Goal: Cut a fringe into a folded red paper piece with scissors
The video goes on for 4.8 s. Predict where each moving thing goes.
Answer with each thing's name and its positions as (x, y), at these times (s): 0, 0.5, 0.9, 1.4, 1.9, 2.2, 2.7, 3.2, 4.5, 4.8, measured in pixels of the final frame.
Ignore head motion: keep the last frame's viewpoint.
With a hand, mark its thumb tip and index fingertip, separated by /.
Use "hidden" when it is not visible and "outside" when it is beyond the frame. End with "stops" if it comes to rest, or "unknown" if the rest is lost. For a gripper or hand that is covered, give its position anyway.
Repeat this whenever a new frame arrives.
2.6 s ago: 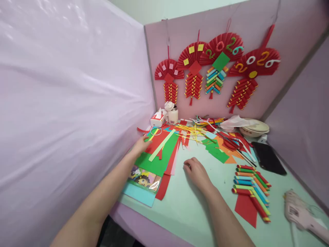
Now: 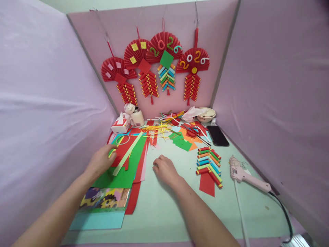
long red paper strip: (111, 139) (85, 191) (85, 191) (85, 191) (85, 191) (85, 191) (85, 191) (85, 191) (85, 191) (101, 183)
green paper sheet stack with scraps: (122, 163) (116, 164) (110, 168) (117, 169) (121, 170) (128, 171) (135, 175) (130, 178) stops
left hand: (116, 153)/(118, 148) (140, 157)/(136, 146) (134, 159)/(130, 149) (141, 161)/(135, 150) (122, 145)/(118, 143) (127, 150)/(122, 147) (133, 157)/(127, 152) (107, 165)/(105, 164) (113, 174)/(109, 165) (112, 172)/(106, 165)
right hand: (156, 167)/(155, 166) (156, 166)/(155, 166) (156, 167)/(155, 166) (156, 167)/(155, 167) (156, 167)/(154, 168) (155, 168)/(154, 168) (154, 169)/(153, 168) (154, 170)/(153, 168) (148, 176)/(147, 173) (149, 176)/(147, 172)

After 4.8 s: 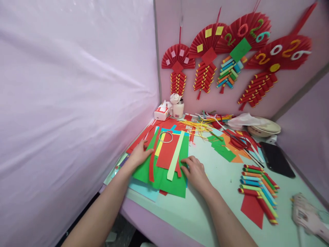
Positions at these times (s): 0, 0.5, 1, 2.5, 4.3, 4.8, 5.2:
long red paper strip: (153, 156) (149, 146) (158, 124) stops
green paper sheet stack with scraps: (165, 159) (160, 148) (161, 147) (156, 146) stops
left hand: (153, 149)/(148, 141) (146, 143)/(145, 135) (168, 145)/(169, 138) (199, 135)/(200, 131) unknown

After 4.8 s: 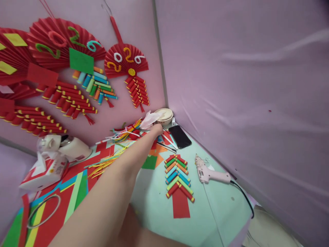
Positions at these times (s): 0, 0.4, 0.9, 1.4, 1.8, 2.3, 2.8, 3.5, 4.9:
red paper piece with pointed end: hidden (163, 130) (142, 128) (90, 223) (95, 238) (100, 224) (95, 230) (91, 226) (148, 226)

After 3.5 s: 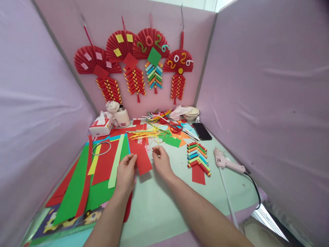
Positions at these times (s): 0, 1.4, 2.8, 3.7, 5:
red paper piece with pointed end: (141, 157) (178, 170) (179, 172) stops
red-handled scissors: (176, 128) (175, 128) (183, 124) stops
left hand: (138, 155)/(136, 155) (174, 161)/(174, 166) (176, 162)/(176, 168) stops
right hand: (155, 153)/(153, 150) (175, 129)/(176, 125) (185, 128)/(182, 125) (173, 134)/(171, 126) (165, 128)/(167, 130)

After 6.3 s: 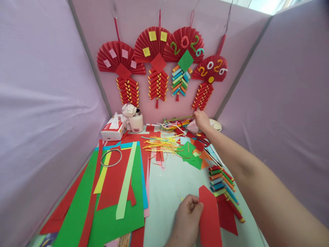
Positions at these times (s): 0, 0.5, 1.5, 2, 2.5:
red paper piece with pointed end: (209, 217) (210, 216) (209, 201) (210, 206) (211, 207)
thin white plastic bag: (194, 126) (204, 123) (195, 124) stops
right hand: (195, 116)/(193, 116) (192, 119)/(189, 119) (162, 120)/(162, 121) (163, 113)/(161, 114) (151, 144)/(147, 143)

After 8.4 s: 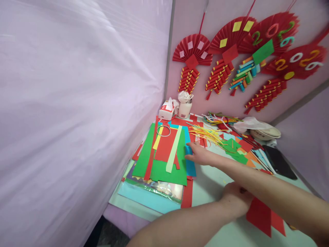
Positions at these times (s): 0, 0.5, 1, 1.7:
red paper piece with pointed end: hidden hidden (252, 213) (232, 178)
right hand: (186, 156)/(186, 146) (168, 161)/(168, 144) (213, 144)/(210, 136) (238, 174)/(232, 175)

